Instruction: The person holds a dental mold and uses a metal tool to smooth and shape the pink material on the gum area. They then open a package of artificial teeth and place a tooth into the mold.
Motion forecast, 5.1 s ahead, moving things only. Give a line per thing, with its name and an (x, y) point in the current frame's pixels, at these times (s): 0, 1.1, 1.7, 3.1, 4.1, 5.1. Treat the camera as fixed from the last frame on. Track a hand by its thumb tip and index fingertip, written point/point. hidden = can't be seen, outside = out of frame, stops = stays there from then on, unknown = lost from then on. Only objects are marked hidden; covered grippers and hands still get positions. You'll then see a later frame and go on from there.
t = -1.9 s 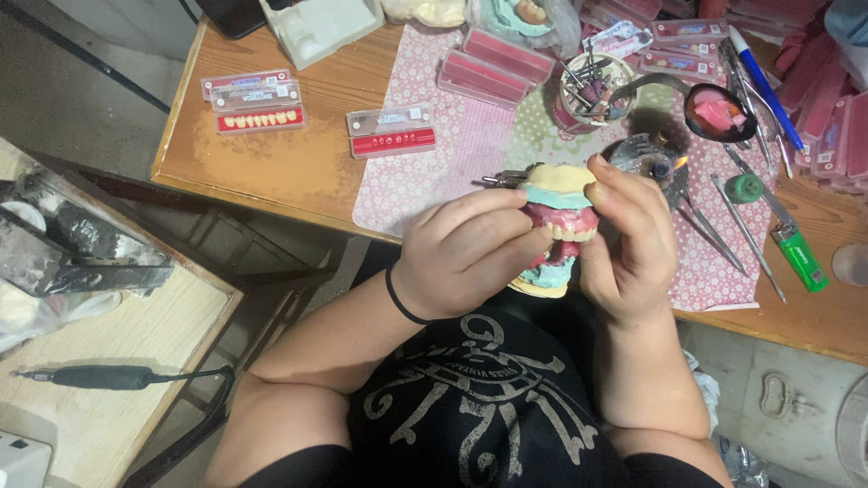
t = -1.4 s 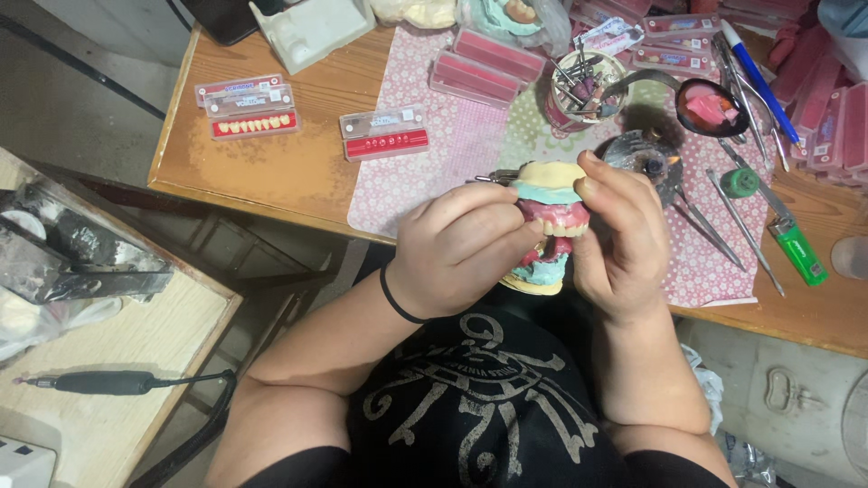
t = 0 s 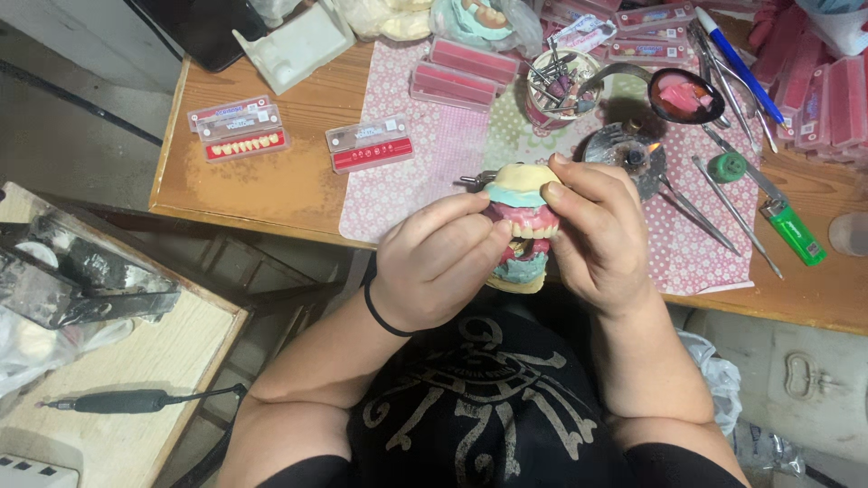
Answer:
left hand: (504, 232)/(512, 227) (514, 223)/(512, 229) (509, 228)/(509, 232) (514, 289)/(511, 196) (514, 278)/(511, 206) (528, 286)/(523, 204)
right hand: (546, 228)/(545, 185) (548, 228)/(547, 185) (549, 228)/(551, 183) (515, 308)/(553, 195) (512, 310)/(559, 202) (548, 253)/(552, 201)

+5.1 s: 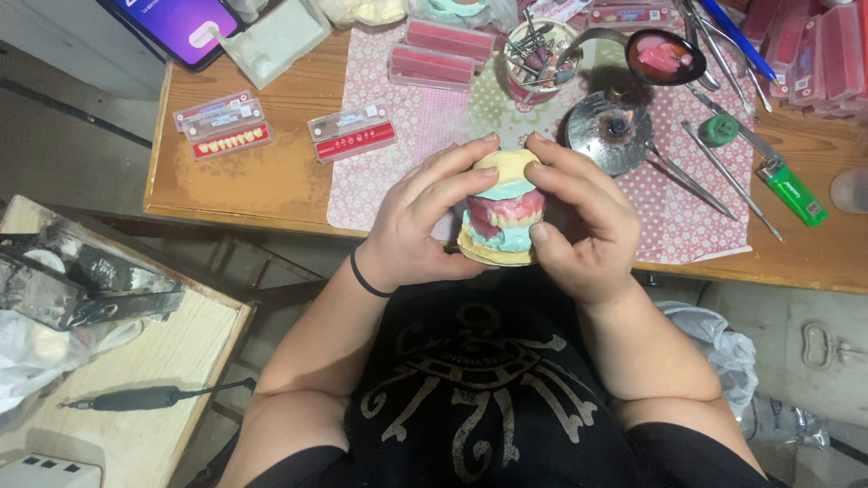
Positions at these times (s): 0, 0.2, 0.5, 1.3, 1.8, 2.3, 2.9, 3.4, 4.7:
left hand: (513, 260)/(499, 176) (512, 260)/(498, 173) (503, 297)/(507, 152) (500, 234)/(502, 143) stops
right hand: (527, 224)/(530, 171) (529, 228)/(532, 167) (522, 242)/(538, 163) (527, 217)/(534, 164) (533, 215)/(534, 168) (535, 215)/(532, 170) (524, 224)/(550, 181) (528, 207)/(540, 200) (527, 207)/(538, 210)

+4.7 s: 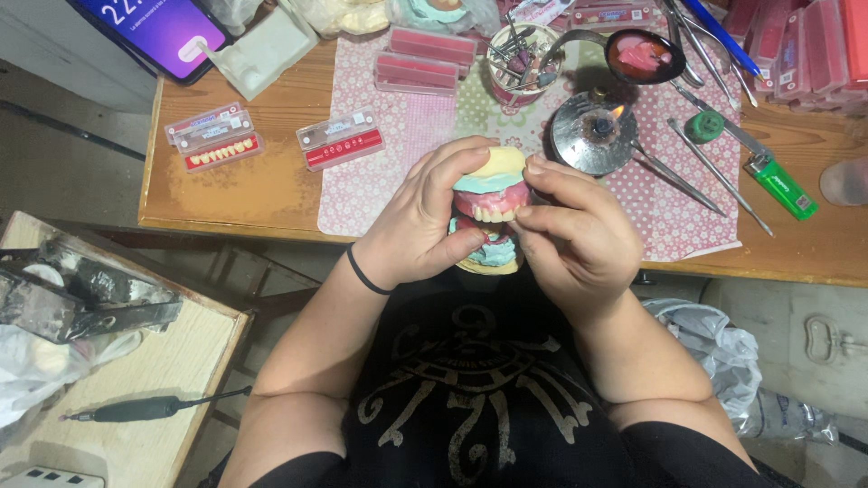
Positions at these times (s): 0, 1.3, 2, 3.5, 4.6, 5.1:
left hand: (486, 240)/(486, 150) (486, 242)/(485, 154) (481, 248)/(486, 153) (496, 319)/(492, 158) (507, 264)/(488, 163) (506, 266)/(489, 164)
right hand: (509, 209)/(520, 212) (518, 208)/(521, 213) (509, 219)/(522, 203) (493, 278)/(533, 164) (486, 283)/(532, 166) (481, 282)/(549, 185)

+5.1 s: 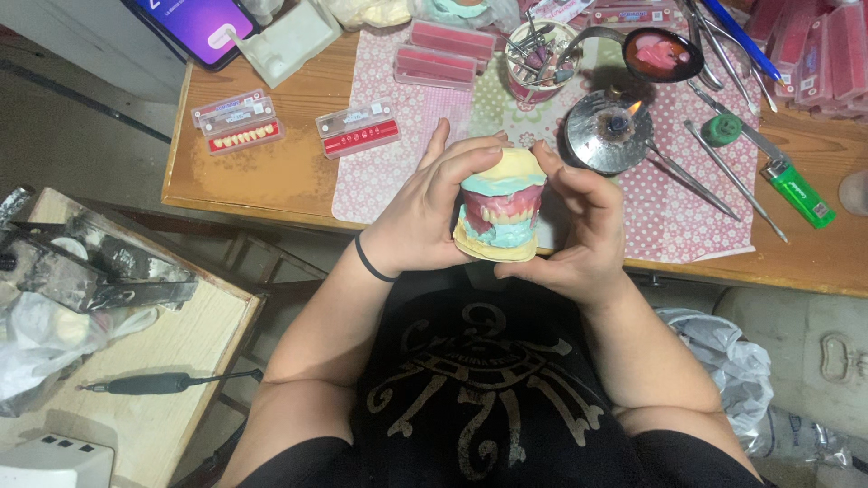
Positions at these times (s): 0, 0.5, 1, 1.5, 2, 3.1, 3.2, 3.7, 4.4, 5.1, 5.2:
left hand: (514, 257)/(501, 155) (511, 265)/(494, 135) (501, 260)/(500, 135) (489, 260)/(499, 137) (490, 261)/(498, 137) (495, 258)/(496, 133) stops
right hand: (488, 272)/(560, 178) (489, 273)/(577, 181) (491, 265)/(561, 175) (499, 266)/(574, 166) (496, 266)/(570, 170) (498, 250)/(527, 202) (496, 251)/(525, 202) stops

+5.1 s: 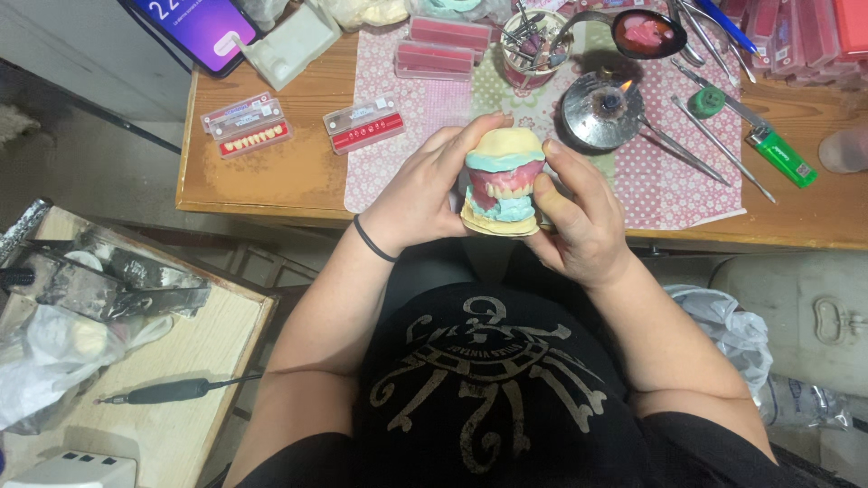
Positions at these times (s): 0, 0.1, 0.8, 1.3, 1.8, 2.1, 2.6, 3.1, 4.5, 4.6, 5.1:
thin metal wax carving tool: (724, 149) (724, 149) (724, 149) (734, 146) (705, 151) (686, 155) (629, 151) (636, 179) (671, 142) (671, 147) (604, 175)
right hand: (509, 222)/(530, 179) (510, 222)/(531, 180) (513, 230)/(572, 162) (727, 147)/(741, 145) (748, 148)/(750, 146) (676, 157)/(686, 143) (598, 153)/(615, 144) (581, 178)/(604, 170) (573, 156)/(600, 147) (577, 160)/(600, 149) (561, 170)/(592, 162)

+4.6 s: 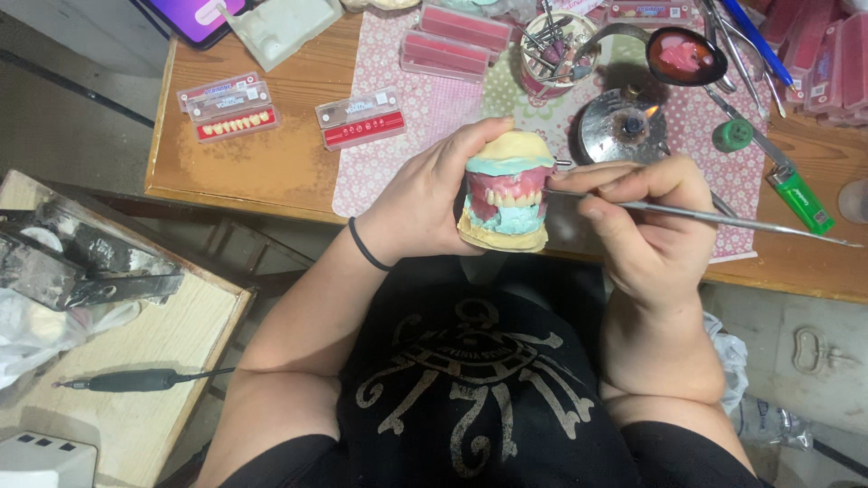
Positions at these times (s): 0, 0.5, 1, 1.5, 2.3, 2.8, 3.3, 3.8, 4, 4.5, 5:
thin metal wax carving tool: (703, 216) (622, 232) (616, 238) (622, 240) (621, 234) (653, 246) (680, 288) (675, 288) (725, 239) (708, 260) (664, 239)
right hand: (590, 202)/(617, 193) (570, 208)/(606, 204) (555, 205)/(594, 212) (548, 205)/(588, 212) (544, 199)/(594, 196) (610, 233)/(607, 195) (582, 240)/(612, 245) (566, 238)/(593, 245) (582, 211)/(607, 212) (575, 219)/(600, 217) (634, 209)/(618, 183)

